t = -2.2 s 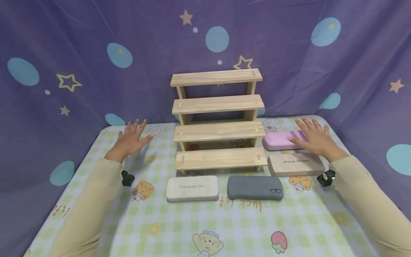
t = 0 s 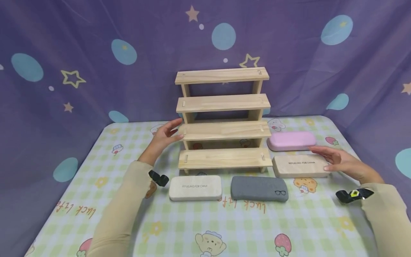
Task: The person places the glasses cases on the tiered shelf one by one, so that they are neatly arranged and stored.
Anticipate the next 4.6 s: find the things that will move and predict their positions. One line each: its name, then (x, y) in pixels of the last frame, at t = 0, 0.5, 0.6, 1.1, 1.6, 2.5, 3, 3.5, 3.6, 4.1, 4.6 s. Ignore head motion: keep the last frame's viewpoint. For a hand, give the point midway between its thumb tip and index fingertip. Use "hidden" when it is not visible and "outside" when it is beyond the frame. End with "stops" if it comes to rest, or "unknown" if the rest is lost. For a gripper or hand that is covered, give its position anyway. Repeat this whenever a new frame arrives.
beige glasses case: (302, 166) (301, 166) (302, 166) (301, 166) (301, 166) (305, 163) (301, 144) (285, 117) (283, 109) (264, 85) (242, 68)
right hand: (312, 159) (311, 162) (311, 162) (308, 163) (309, 164) (314, 161) (310, 143) (295, 115) (293, 109) (273, 83) (252, 67)

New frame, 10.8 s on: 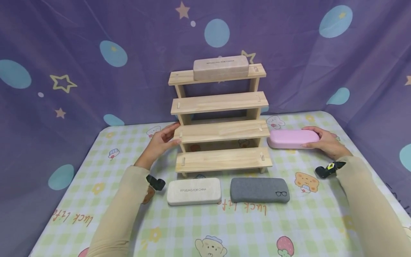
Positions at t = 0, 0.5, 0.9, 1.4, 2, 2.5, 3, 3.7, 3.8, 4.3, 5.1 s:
pink glasses case: (293, 138) (294, 138) (298, 134) (304, 125) (306, 115) (292, 105) (266, 102) (240, 97) (237, 96) (225, 99) (220, 97)
right hand: (298, 137) (299, 136) (303, 133) (309, 124) (312, 113) (297, 102) (272, 98) (246, 92) (243, 92) (231, 95) (226, 92)

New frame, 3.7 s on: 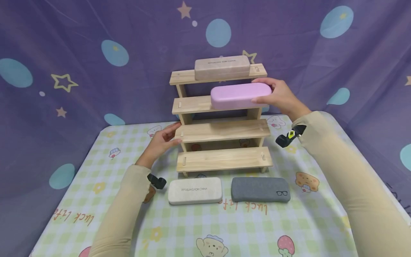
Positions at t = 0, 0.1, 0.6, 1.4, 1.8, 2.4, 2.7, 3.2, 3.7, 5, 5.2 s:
pink glasses case: (241, 96) (238, 96) (226, 99) (221, 97) stops
right hand: (247, 92) (244, 92) (232, 94) (227, 92) (225, 92) (227, 92) (236, 92) (252, 105) (265, 128) (270, 170) (271, 172)

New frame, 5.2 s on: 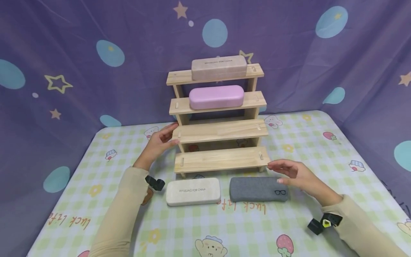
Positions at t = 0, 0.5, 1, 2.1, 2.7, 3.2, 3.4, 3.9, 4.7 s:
dark gray glasses case: (259, 189) (259, 189) (259, 189) (259, 189) (259, 189) (259, 189) (259, 189) (259, 190) (253, 182)
right hand: (269, 172) (267, 177) (268, 180) (265, 186) (264, 188) (263, 188) (263, 188) (263, 188) (259, 179)

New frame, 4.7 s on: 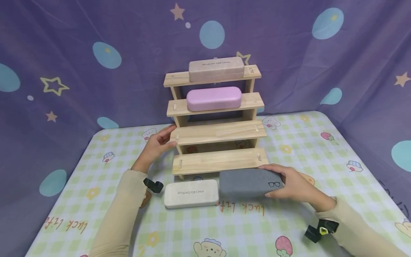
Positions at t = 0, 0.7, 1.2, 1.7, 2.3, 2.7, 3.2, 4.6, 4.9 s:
dark gray glasses case: (251, 183) (238, 153) (229, 137) (221, 132) (219, 130) stops
right hand: (257, 181) (245, 151) (234, 134) (226, 129) (223, 127) (223, 126) (228, 126) (230, 158) (225, 170)

